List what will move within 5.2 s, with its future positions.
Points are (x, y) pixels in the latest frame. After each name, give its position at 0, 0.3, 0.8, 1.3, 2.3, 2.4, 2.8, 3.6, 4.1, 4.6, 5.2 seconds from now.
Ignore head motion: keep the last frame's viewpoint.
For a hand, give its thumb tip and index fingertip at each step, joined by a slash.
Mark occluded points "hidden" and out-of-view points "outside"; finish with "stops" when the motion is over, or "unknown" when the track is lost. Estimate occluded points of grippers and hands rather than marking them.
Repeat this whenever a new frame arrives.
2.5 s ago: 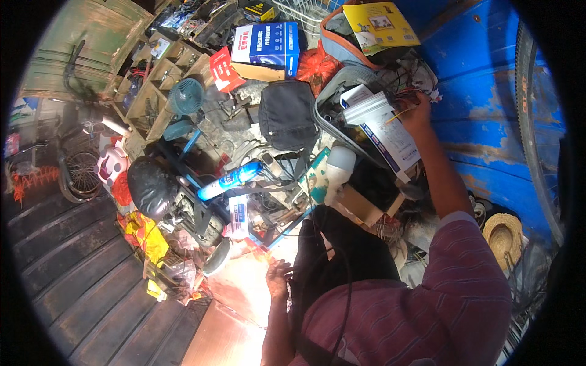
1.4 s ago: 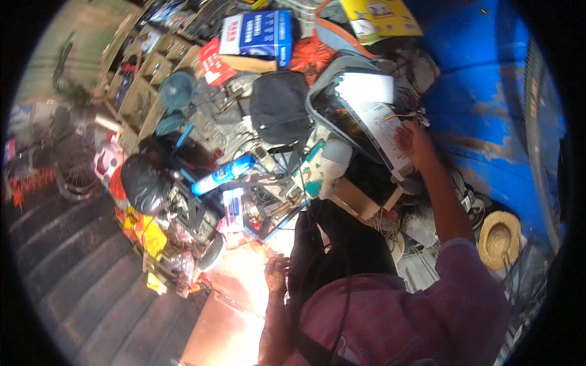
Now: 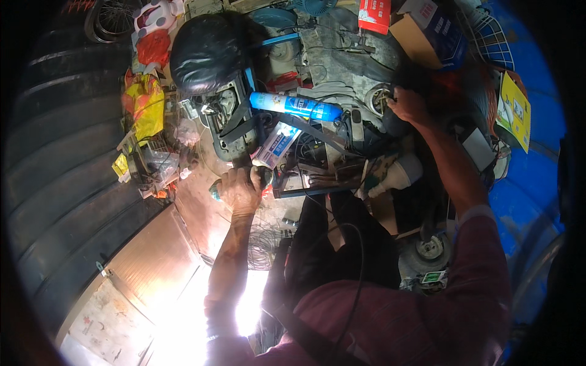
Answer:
small white and blue box: (277, 145) (277, 145) (277, 145) (275, 151) (296, 162) (299, 154) (322, 123) (370, 200) (375, 188) (398, 207) (319, 208)
black fabric bag: (412, 91) (424, 98) (401, 101) stops
right hand: (388, 100)/(397, 96) (420, 116)/(429, 112) (332, 147)/(328, 144) (283, 135)/(286, 138) (304, 167)/(305, 165) (304, 152)/(305, 149) (327, 117)/(323, 116) (364, 186)/(364, 188) (372, 173)/(368, 173) (402, 192)/(399, 192) (307, 212)/(303, 205)

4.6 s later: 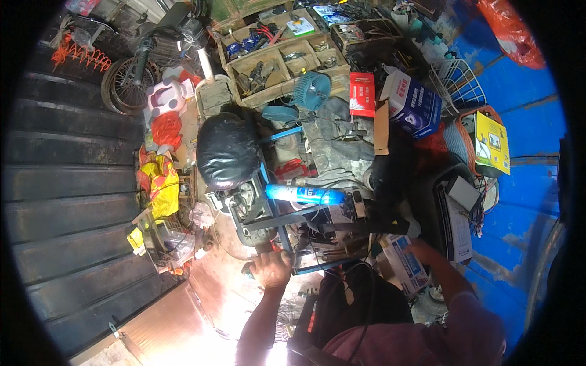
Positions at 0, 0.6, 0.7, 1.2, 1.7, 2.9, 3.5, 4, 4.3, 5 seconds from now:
small white and blue box: (403, 264) (334, 279) (332, 284) (331, 289) (338, 216) (271, 31) stops
right hand: (404, 250)/(402, 251) (325, 283)/(320, 277) (319, 287)/(315, 282) (311, 287)/(308, 280) (343, 196)/(340, 196) (413, 200)/(412, 194) (434, 230)/(438, 221) (424, 234)/(429, 223) (422, 232)/(427, 224) (430, 207)/(439, 195)

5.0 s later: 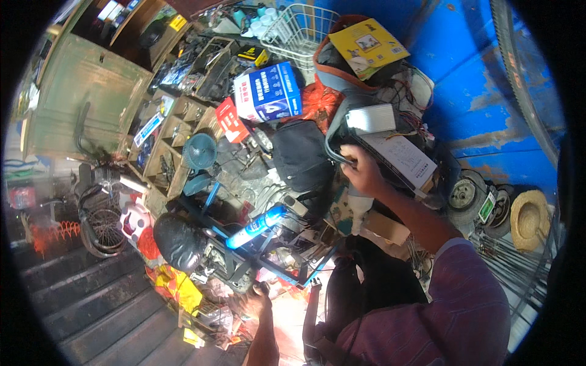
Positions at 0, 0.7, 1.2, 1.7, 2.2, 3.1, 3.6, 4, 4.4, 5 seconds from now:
large blue and white carton: (268, 93) (262, 95) (223, 59) (262, 31) (297, 30) stops
left hand: (257, 284)/(254, 290) (261, 287)/(258, 294) (261, 288)/(257, 293) (261, 288)/(258, 292) (262, 287)/(257, 290) (260, 284)/(259, 290) (259, 283)/(256, 289) (305, 311)/(306, 308) (348, 315)/(350, 311) (348, 316)/(352, 312)
right hand: (342, 167)/(343, 149) (277, 91)/(285, 91) (240, 54)/(249, 57) (259, 26)/(268, 32) (262, 109)/(262, 108) (284, 264)/(283, 262) (294, 292)/(291, 289) (276, 296)/(273, 291) (241, 301)/(242, 295) (240, 289)/(245, 275)

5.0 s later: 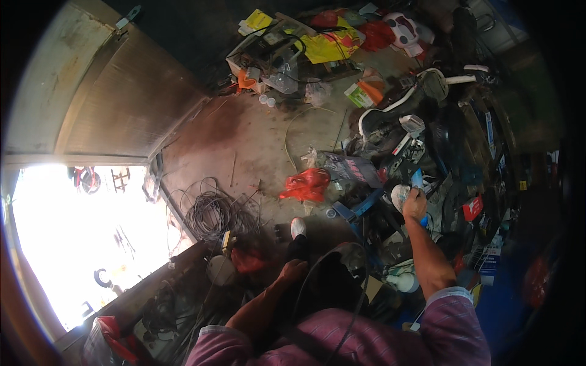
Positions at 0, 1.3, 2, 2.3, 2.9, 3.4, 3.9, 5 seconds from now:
left hand: (306, 265)/(305, 267) (316, 272)/(319, 274) (299, 251)/(301, 252) (281, 238)/(277, 233) (253, 207)/(258, 195) (283, 126)/(283, 124) (354, 49)/(351, 53) (496, 62)/(494, 65)
right hand: (415, 186)/(414, 190) (418, 179)/(420, 181) (413, 182)/(411, 185) (414, 190)/(413, 194) (411, 194)/(411, 197) (406, 201)/(406, 205) (439, 153)/(437, 156) (454, 140)/(454, 144)

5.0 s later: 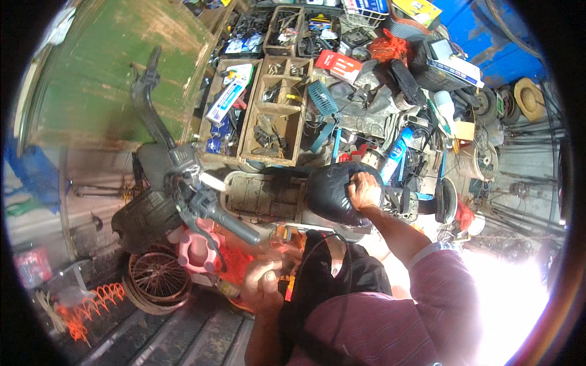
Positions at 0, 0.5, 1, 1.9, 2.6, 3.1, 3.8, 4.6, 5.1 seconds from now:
left hand: (269, 273)/(268, 263) (251, 210)/(248, 200) (267, 208)/(262, 202) (274, 202)/(265, 202) (268, 182)/(258, 185) (271, 182)/(261, 187) (268, 205)/(260, 212) (254, 77)/(257, 80) (290, 50)/(283, 49)
right hand: (352, 183)/(355, 180) (350, 185)/(353, 182) (351, 185)/(355, 183) (349, 182)/(354, 175) (274, 167)/(274, 163) (275, 120)/(275, 121) (276, 140)/(276, 138) (275, 136)/(280, 137) (280, 115)/(277, 114)

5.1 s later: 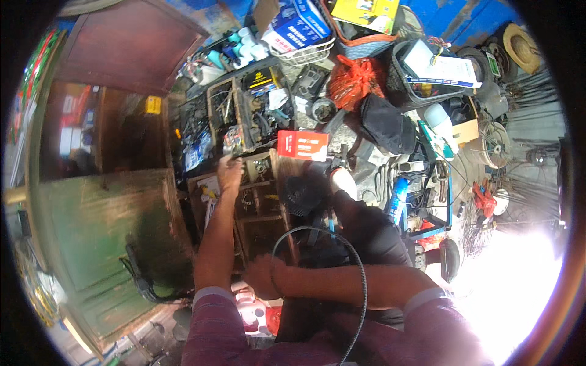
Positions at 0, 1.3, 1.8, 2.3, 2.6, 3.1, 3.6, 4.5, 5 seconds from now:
clear plastic bag of small parts: (234, 140) (187, 121) (214, 136) (239, 120) stops
left hand: (240, 160)/(234, 157) (180, 124)/(181, 123) (202, 133)/(204, 132) (234, 180)/(235, 179) (270, 230)/(270, 225) (306, 250)/(305, 243) (324, 289)/(322, 281) (286, 359)/(287, 356) outside
right hand: (257, 288)/(255, 281) (258, 287)/(259, 279) (258, 286)/(252, 278) (252, 289)/(255, 283) (252, 299)/(254, 293) (255, 308)/(258, 303) (265, 321)/(257, 315) (293, 319)/(289, 310) (418, 283)/(415, 286)

